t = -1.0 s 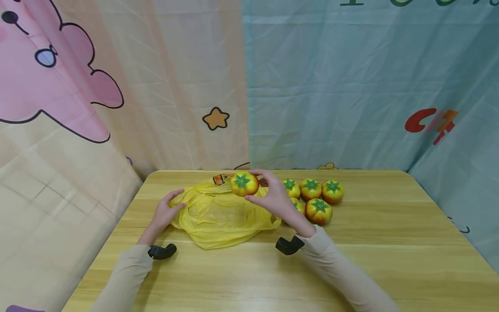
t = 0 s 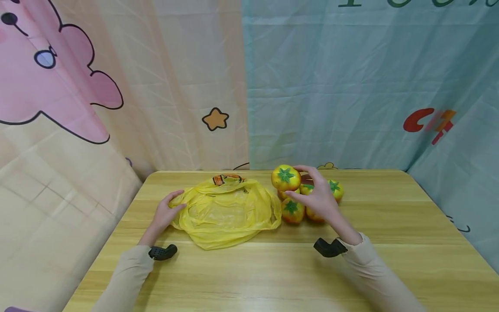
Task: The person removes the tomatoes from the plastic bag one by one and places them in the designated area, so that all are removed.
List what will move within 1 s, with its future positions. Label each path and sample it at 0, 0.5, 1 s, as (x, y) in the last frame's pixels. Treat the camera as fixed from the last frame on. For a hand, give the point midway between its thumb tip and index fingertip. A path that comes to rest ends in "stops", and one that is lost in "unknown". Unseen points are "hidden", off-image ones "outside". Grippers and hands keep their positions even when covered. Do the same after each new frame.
yellow-red tomato with green top: (286, 178) (311, 182) (328, 189)
right hand: (288, 181) (315, 184) (332, 191)

